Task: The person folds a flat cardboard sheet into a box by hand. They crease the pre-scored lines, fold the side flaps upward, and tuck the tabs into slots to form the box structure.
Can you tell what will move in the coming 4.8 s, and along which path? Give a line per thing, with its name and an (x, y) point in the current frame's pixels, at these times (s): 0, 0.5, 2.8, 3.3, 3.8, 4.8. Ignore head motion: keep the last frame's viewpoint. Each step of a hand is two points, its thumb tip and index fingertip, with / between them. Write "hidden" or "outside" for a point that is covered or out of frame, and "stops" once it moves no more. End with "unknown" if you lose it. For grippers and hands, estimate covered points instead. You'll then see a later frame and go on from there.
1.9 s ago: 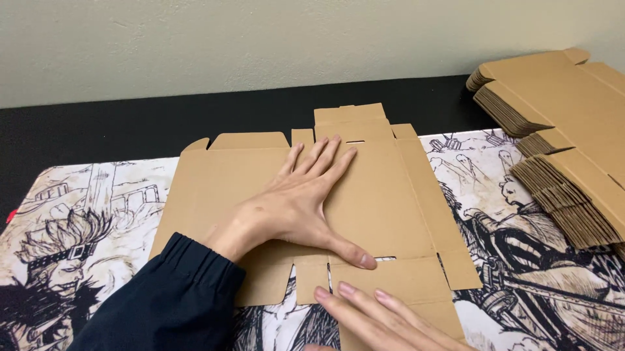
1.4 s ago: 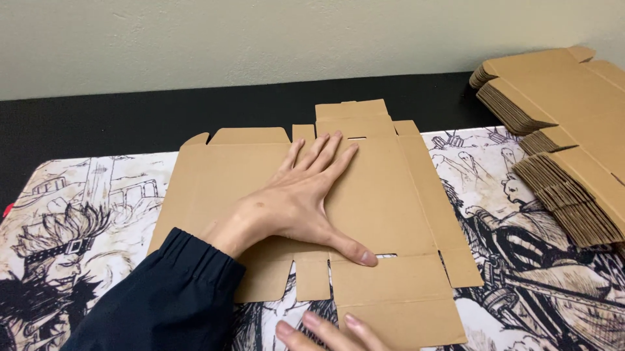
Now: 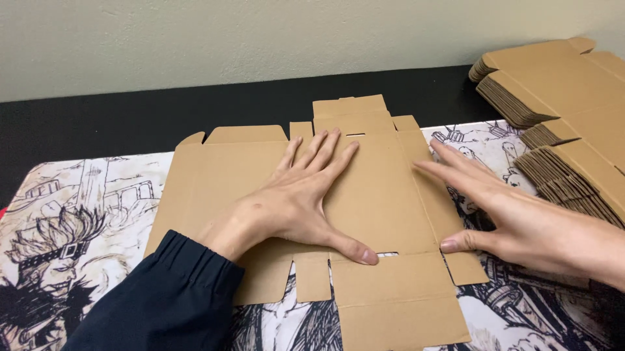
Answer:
flat die-cut brown cardboard box sheet: (315, 194) (316, 194) (318, 180) stops
left hand: (370, 263)/(355, 140) (374, 260)/(357, 143) (410, 336)/(475, 350) unknown
right hand: (442, 250)/(416, 163) (414, 249)/(398, 173) (372, 137)/(372, 118) stops

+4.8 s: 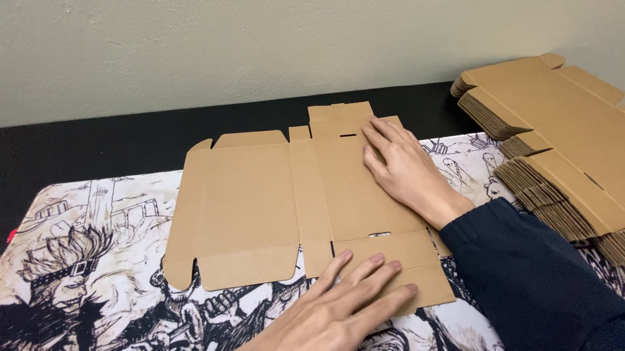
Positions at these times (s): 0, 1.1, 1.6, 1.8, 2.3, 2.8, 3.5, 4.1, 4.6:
flat die-cut brown cardboard box sheet: (316, 191) (316, 191) (316, 191) (316, 191) (316, 191) (316, 191) (316, 191) (317, 190) (333, 186)
left hand: (382, 338)/(408, 289) outside/(412, 292) outside/(414, 296) outside/(416, 299) (380, 342)/(408, 286) (383, 344)/(411, 294) (382, 340)/(410, 299) (361, 287)/(368, 235) (375, 279)/(384, 229)
right hand: (365, 149)/(364, 127) (365, 149)/(363, 127) (365, 149)/(363, 129) (365, 149)/(363, 128) (365, 149)/(363, 128) (365, 148)/(363, 127) (366, 148)/(364, 127) (365, 148)/(363, 124) (365, 121)/(383, 128)

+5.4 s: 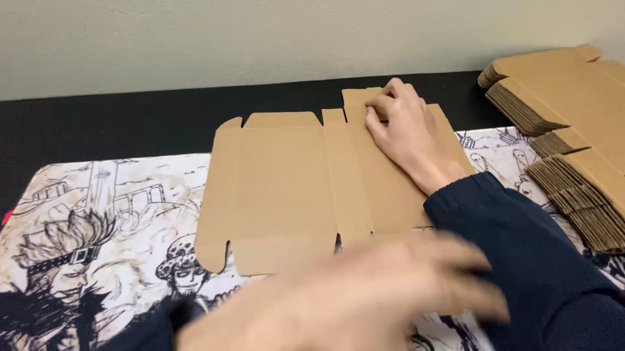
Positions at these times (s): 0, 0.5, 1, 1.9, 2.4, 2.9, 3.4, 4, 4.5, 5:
flat die-cut brown cardboard box sheet: (353, 176) (350, 179) (350, 179) (347, 199) (363, 179) (371, 186) (370, 186) (372, 190) stops
left hand: (455, 328)/(501, 302) outside outside/(502, 319) (292, 153)/(281, 125) (305, 158)/(291, 148) (293, 151)/(290, 154) (283, 114)/(289, 122) (283, 103)/(279, 111) (278, 107)/(287, 145) (285, 109)/(281, 154)
right hand: (372, 110)/(372, 113) (371, 111)/(371, 110) (368, 112)/(370, 113) (328, 136)/(342, 148) (334, 137)/(348, 143) (314, 141)/(332, 147) (252, 176)/(277, 175) (236, 246)/(243, 163) (225, 268)/(242, 160) (234, 269)/(245, 165)

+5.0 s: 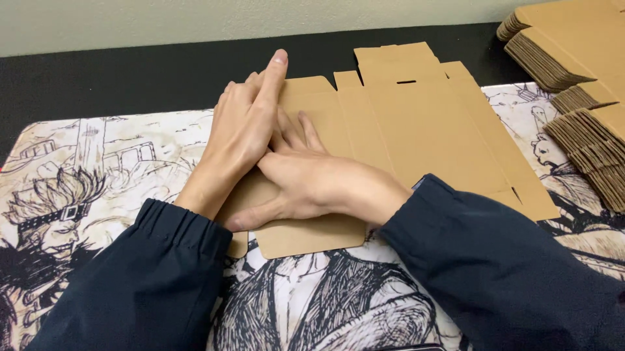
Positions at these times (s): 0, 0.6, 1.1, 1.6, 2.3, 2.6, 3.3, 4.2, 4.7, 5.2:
flat die-cut brown cardboard box sheet: (376, 150) (376, 150) (376, 150) (376, 150) (365, 148) (361, 146) (332, 159) (333, 158) (326, 151) (326, 151)
left hand: (280, 56)/(278, 112) (302, 78)/(304, 90) (316, 92)/(305, 126) (322, 99)/(308, 118) (326, 116)/(304, 85) (321, 116)/(310, 91) (309, 102)/(291, 121) (329, 110)/(320, 120) (326, 103)/(319, 92) (323, 101)/(317, 91)
right hand: (230, 231)/(240, 125) (272, 223)/(276, 114) (296, 220)/(299, 116) (306, 209)/(310, 128) (327, 205)/(325, 123) (341, 205)/(326, 127) (319, 217)/(315, 134) (325, 220)/(315, 139) unknown

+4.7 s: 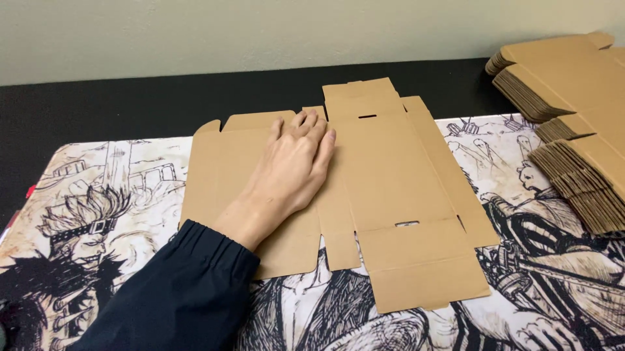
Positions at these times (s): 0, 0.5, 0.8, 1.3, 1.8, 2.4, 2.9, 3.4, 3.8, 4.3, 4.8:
left hand: (335, 136)/(327, 123) (332, 134)/(326, 123) (331, 134)/(325, 123) (331, 134)/(325, 123) (332, 134)/(325, 122) (332, 136)/(327, 123) (333, 136)/(326, 122) (333, 137)/(327, 123) (331, 138)/(326, 143) stops

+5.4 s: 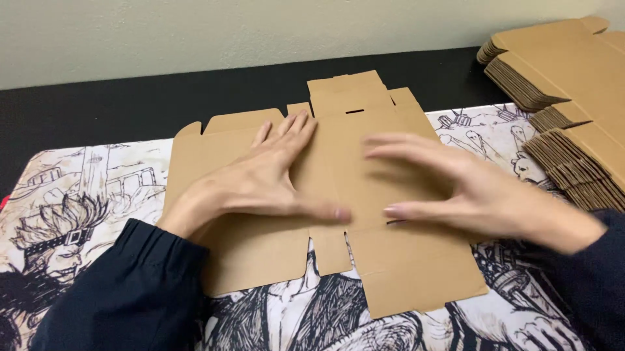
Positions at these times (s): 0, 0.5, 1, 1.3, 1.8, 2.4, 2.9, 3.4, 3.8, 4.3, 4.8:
flat die-cut brown cardboard box sheet: (323, 175) (311, 184) stops
left hand: (342, 218)/(312, 118) (314, 253)/(310, 122) (339, 251)/(328, 120) stops
right hand: (394, 217)/(364, 159) (442, 234)/(401, 148) (442, 232)/(406, 146) (428, 236)/(394, 147) (407, 262)/(371, 167) (357, 290)/(333, 196) (350, 285)/(329, 203) (344, 288)/(331, 200) (341, 285)/(331, 200) (388, 284)/(362, 182) (401, 239)/(379, 160)

